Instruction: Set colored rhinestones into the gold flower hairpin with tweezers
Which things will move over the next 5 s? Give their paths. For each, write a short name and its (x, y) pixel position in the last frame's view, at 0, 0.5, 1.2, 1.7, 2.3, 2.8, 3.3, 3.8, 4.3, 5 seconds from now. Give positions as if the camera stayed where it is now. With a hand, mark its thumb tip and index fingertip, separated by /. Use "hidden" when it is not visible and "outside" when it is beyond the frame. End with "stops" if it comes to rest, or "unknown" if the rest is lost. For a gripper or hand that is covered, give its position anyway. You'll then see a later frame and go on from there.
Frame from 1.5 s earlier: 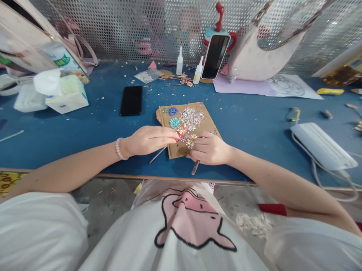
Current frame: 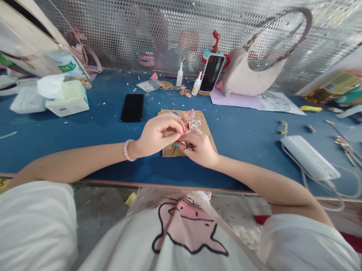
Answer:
gold flower hairpin: (186, 126) (180, 141) (178, 160) stops
metal tweezers: (192, 163) (194, 157) (200, 148) (199, 151) stops
left hand: (180, 131)/(180, 135) (178, 138)/(174, 141) (185, 159)/(167, 163) (185, 161)/(168, 165) stops
right hand: (178, 141)/(175, 144) (179, 155)/(182, 161) (186, 146)/(188, 155) (188, 152)/(187, 157) stops

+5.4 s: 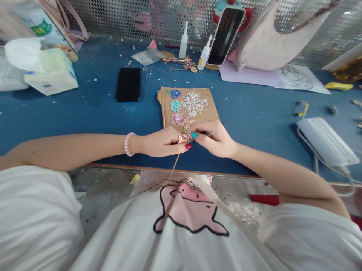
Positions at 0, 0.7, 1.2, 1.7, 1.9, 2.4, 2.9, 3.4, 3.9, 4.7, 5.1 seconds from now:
metal tweezers: (204, 134) (206, 132) (205, 133) (205, 133) (205, 133) (205, 134) (204, 135) (205, 134) (216, 105) (199, 119) (196, 120)
left hand: (189, 146)/(170, 148) (190, 146)/(170, 148) (189, 146)/(170, 148) (189, 146)/(170, 148) (189, 146)/(170, 148) (189, 147)/(170, 147) (188, 147)/(169, 147) (188, 146)/(170, 149) (190, 133)/(173, 146) (185, 134)/(169, 143) (186, 134)/(169, 142)
right hand: (193, 134)/(192, 142) (193, 132)/(191, 141) (194, 133)/(192, 141) (193, 133)/(192, 142) (193, 134)/(192, 142) (193, 134)/(193, 143) (193, 135)/(195, 143) (194, 135)/(191, 136) (205, 103)/(197, 116) (195, 116)/(209, 123) (197, 114)/(208, 125)

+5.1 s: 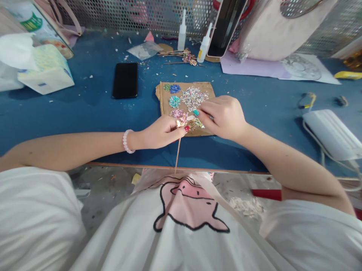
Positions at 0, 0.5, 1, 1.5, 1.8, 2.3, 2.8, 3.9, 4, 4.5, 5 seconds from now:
gold flower hairpin: (180, 137) (180, 138) (180, 138) (180, 138) (180, 138) (180, 138) (180, 139) (180, 139) (180, 139) (181, 134) (175, 129)
left hand: (185, 131)/(168, 139) (185, 130)/(169, 140) (185, 130)/(169, 141) (185, 131)/(168, 140) (185, 132)/(168, 140) (185, 132)/(168, 140) (185, 132)/(167, 140) (185, 133)/(168, 141) (184, 133)/(168, 142) (192, 123)/(181, 139) (183, 115)/(183, 119)
right hand: (197, 110)/(209, 120) (196, 110)/(203, 119) (194, 111)/(204, 119) (195, 111)/(203, 120) (195, 111)/(205, 119) (197, 111)/(205, 119) (196, 110)/(207, 119) (196, 109)/(206, 117) (197, 108)/(207, 117) (197, 120)/(195, 110) (199, 116)/(190, 111)

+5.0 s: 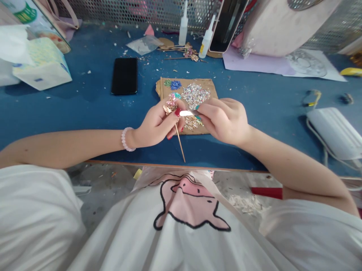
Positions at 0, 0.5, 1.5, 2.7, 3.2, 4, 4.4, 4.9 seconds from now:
gold flower hairpin: (176, 126) (180, 129) (183, 132) stops
metal tweezers: (193, 114) (189, 112) (187, 115) (187, 116) stops
left hand: (184, 111)/(184, 116) (191, 117)/(191, 119) (195, 126)/(193, 125) (192, 125)/(193, 122) (189, 126)/(196, 121) (190, 126)/(192, 123) (188, 127)/(197, 122) (190, 127)/(196, 121)
right hand: (200, 113)/(192, 108) (201, 118)/(189, 111) (193, 126)/(186, 119) (193, 127)/(188, 122) (194, 128)/(191, 119) (195, 129)/(192, 120) (197, 128)/(193, 120) (199, 127)/(190, 120)

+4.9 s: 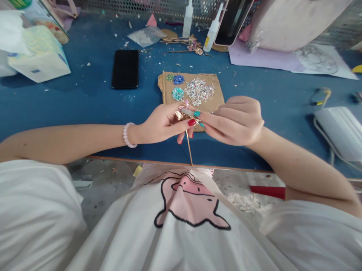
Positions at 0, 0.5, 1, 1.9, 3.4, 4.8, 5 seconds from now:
left hand: (194, 124)/(200, 118) (193, 124)/(199, 119) (193, 125)/(197, 120) (195, 126)/(197, 120) (194, 129)/(199, 124) (201, 136)/(200, 127) (201, 135)/(201, 126)
right hand: (203, 124)/(194, 117) (201, 124)/(192, 116) (204, 126)/(194, 118) (202, 126)/(194, 117) (201, 126)/(192, 121) (195, 138)/(187, 125) (196, 138)/(190, 124)

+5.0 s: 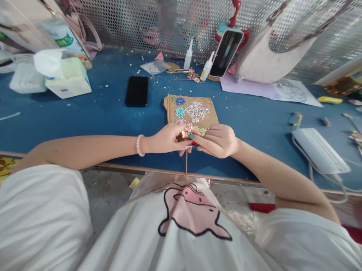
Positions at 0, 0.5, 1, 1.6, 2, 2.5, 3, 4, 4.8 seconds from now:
left hand: (200, 147)/(200, 140) (199, 148)/(198, 142) (197, 148)/(199, 142) (200, 147)/(198, 143) (200, 147)/(190, 145) stops

